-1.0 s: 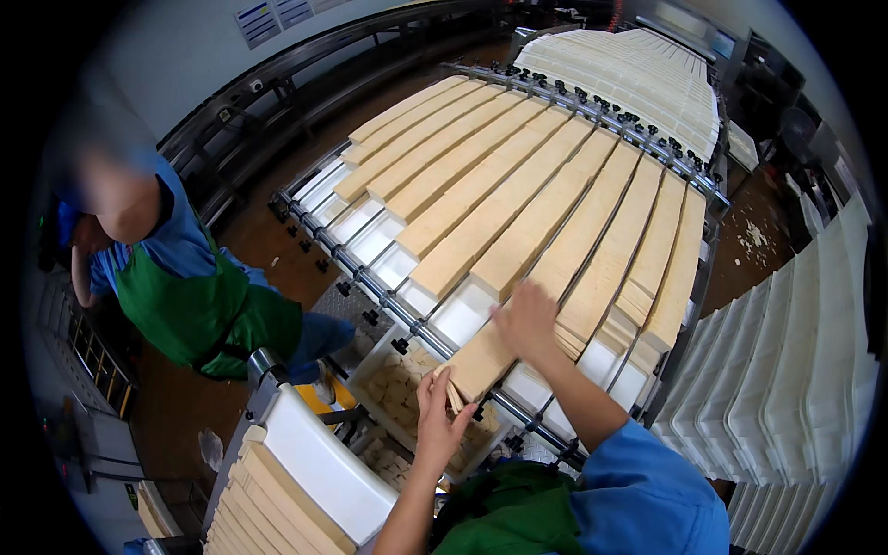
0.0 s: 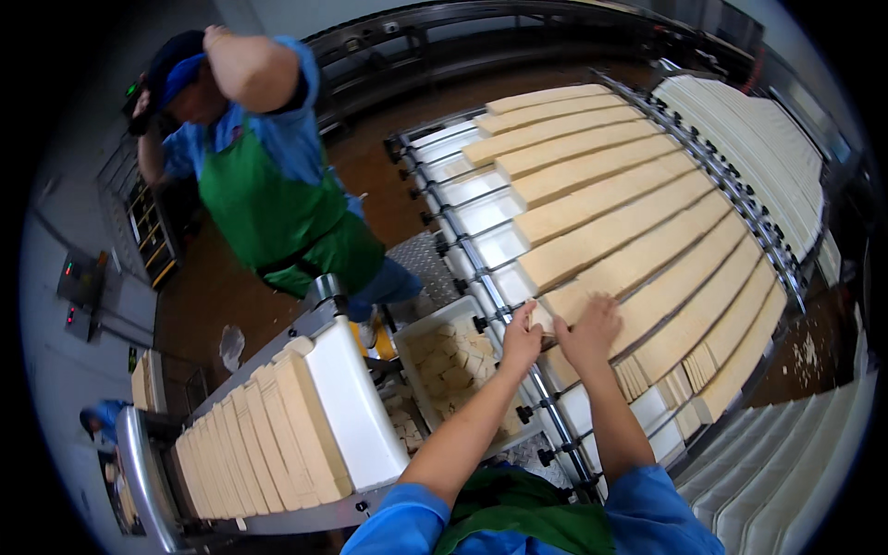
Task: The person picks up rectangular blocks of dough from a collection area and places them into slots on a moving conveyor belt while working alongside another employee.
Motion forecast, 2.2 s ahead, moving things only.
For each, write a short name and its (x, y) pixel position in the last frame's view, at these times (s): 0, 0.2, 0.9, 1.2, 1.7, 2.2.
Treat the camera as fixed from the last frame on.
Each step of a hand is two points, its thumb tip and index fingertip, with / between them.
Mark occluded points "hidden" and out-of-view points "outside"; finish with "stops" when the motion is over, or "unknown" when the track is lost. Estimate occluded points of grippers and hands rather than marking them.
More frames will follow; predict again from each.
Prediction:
long stack of beige dough slices: (580, 297) (596, 288) hidden hidden hidden hidden
long stack of beige dough slices: (314, 423) (314, 423) (318, 416) (339, 418) (369, 404) (559, 455)
small pale dough piece: (541, 319) (514, 332) hidden hidden hidden hidden
left hand: (535, 326)/(530, 303) (512, 344)/(498, 319) (366, 470)/(334, 474) (370, 465)/(345, 470) (386, 457)/(360, 457) (489, 504)/(480, 466)
right hand: (556, 321)/(595, 296) (562, 323)/(611, 297) (374, 367)/(371, 332) (312, 368)/(309, 338) (368, 346)/(392, 313) (630, 403)/(654, 399)

